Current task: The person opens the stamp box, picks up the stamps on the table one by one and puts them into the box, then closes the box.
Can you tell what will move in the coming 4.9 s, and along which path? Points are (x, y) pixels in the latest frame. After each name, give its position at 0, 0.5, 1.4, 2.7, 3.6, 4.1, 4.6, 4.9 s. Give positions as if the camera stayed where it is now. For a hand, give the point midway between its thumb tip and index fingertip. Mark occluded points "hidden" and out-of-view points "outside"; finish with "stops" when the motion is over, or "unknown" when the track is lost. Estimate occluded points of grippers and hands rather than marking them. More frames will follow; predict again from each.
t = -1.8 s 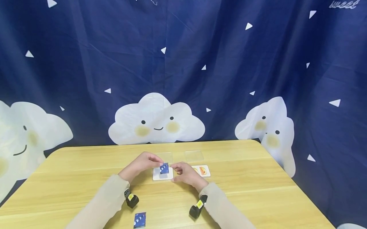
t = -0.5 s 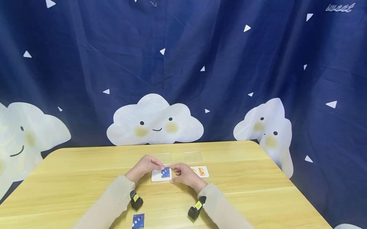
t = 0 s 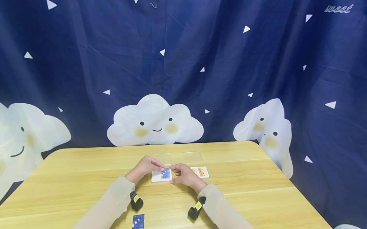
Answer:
left hand: (161, 170) (161, 170) (160, 170) (145, 184) (138, 208) (134, 218) (132, 222) (132, 224)

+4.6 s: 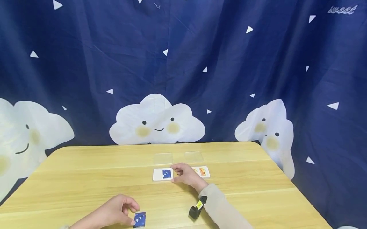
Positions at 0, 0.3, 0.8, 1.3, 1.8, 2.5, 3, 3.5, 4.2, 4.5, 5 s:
dark blue patterned stamp: (139, 219) (140, 219) (140, 220) (141, 220) (141, 220) (142, 220) (144, 218) (147, 213) (154, 187) (155, 179) (156, 174)
left hand: (134, 219) (134, 222) (134, 223) (135, 222) (135, 221) (137, 219) (140, 215) (144, 209) (151, 183) (152, 175) (152, 171)

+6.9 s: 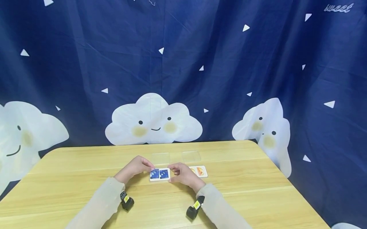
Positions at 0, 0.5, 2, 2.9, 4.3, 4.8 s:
left hand: (151, 170) (151, 170) (154, 158) stops

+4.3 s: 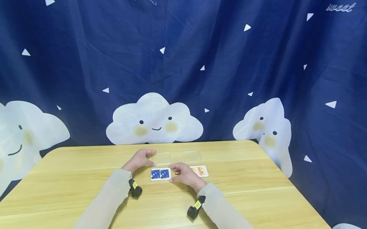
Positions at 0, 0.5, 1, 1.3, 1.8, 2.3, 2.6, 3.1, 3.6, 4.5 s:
clear plastic box lid: (162, 158) (161, 158) (159, 157) (159, 158) (158, 161) (159, 167) (160, 171) stops
left hand: (154, 159) (154, 159) (151, 158) (150, 159) (149, 163) (149, 168) (150, 172) (152, 174) stops

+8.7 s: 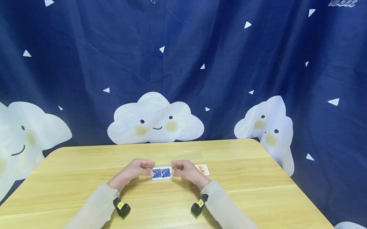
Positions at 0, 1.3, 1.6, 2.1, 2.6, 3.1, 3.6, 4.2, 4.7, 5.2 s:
left hand: (152, 170) (168, 159) (172, 156) (178, 155) (181, 154) (183, 155) (185, 155) (187, 156) stops
right hand: (170, 170) (205, 170) stops

